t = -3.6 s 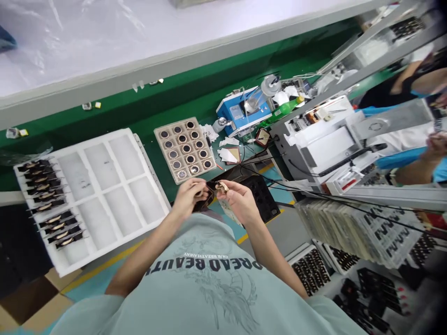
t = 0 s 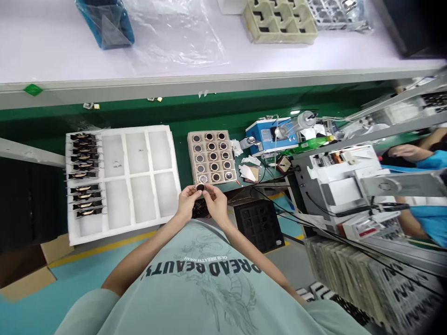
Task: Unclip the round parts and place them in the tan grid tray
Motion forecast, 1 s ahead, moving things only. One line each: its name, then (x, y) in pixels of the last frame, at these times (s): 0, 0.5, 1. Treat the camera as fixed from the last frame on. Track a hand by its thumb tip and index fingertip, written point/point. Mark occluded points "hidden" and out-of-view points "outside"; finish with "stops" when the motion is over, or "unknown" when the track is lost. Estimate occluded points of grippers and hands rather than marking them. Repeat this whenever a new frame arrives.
left hand: (203, 191)/(199, 189) (204, 198)/(206, 190) (167, 212)/(170, 210)
right hand: (204, 191)/(203, 186) (203, 186)/(203, 179) (203, 181)/(207, 180)

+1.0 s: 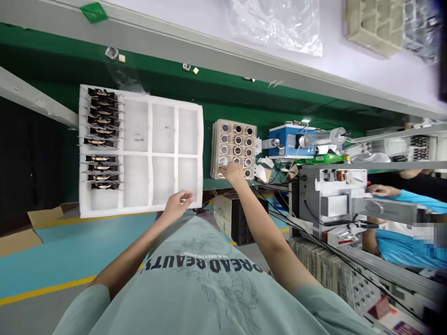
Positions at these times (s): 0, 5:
round rose-gold part: (223, 171) (228, 161)
round parts bundle with black binder clips: (104, 177) (233, 204)
left hand: (192, 198)/(194, 196) (249, 206)/(242, 202)
right hand: (225, 171)/(229, 172) (236, 208)/(224, 204)

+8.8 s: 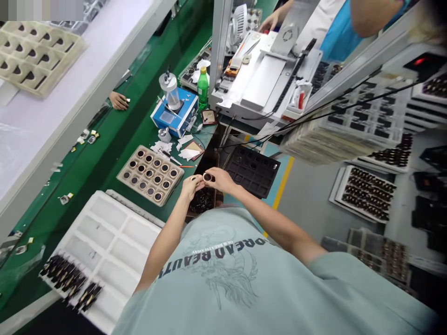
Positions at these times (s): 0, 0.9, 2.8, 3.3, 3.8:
round parts bundle with black binder clips: (204, 179) (208, 169) hidden hidden hidden
round rose-gold part: hidden (213, 165) hidden hidden (200, 207)
round rose-gold part: hidden (201, 172) (144, 240) stops
left hand: (205, 176)/(201, 177) (209, 171)/(207, 164) (146, 234)/(144, 230) unknown
right hand: (207, 183)/(203, 176) (215, 156)/(210, 164) unknown

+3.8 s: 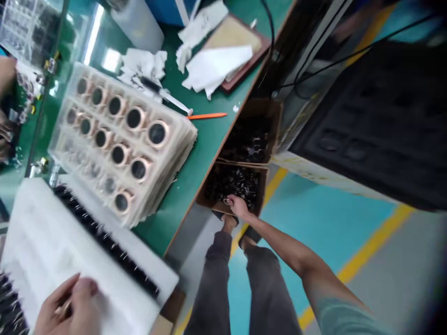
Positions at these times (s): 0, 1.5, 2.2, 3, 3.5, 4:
round rose-gold part: (228, 201) (112, 202) (101, 199) stops
round rose-gold part: (65, 308) (55, 302) (41, 307) (99, 194) (88, 180) (88, 180)
left hand: (100, 274)/(89, 259) (42, 291)/(64, 290) (32, 278)/(46, 273) outside outside outside
right hand: (226, 201)/(226, 200) (115, 212)/(119, 202) (47, 309)/(31, 277) (95, 205)/(103, 191) (96, 199)/(109, 188) outside/(16, 333)

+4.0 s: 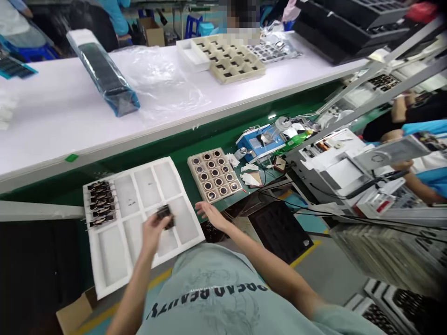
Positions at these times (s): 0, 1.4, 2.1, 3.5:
round parts bundle with black binder clips: (164, 217) (250, 195) (248, 200) (263, 203)
left hand: (169, 219)/(165, 216) (266, 197)/(254, 193) (263, 204)/(252, 196) (274, 204)/(266, 199)
right hand: (203, 202)/(197, 206) (274, 223)/(268, 219) (260, 217)/(255, 206) (267, 209)/(265, 200)

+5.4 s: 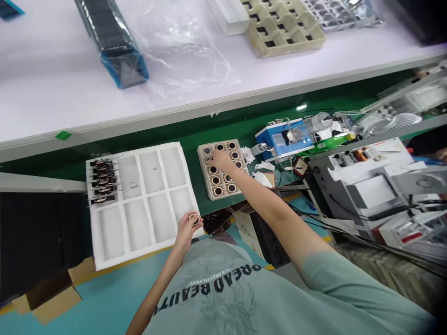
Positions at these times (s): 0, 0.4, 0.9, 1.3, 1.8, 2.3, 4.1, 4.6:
round rose-gold part: (194, 220) (192, 208) (209, 160) (207, 154) (211, 142) stops
left hand: (199, 214)/(197, 215) (194, 202)/(190, 198) (192, 209)/(189, 204) (181, 227)/(181, 222) (186, 222)/(186, 217) (259, 221)/(248, 213) (266, 223)/(260, 217) (231, 198)/(226, 187)
right hand: (207, 162)/(211, 161) (199, 191)/(197, 179) (207, 166)/(208, 163) (204, 157)/(211, 159) (215, 188)/(214, 184) (342, 272)/(334, 269) unknown

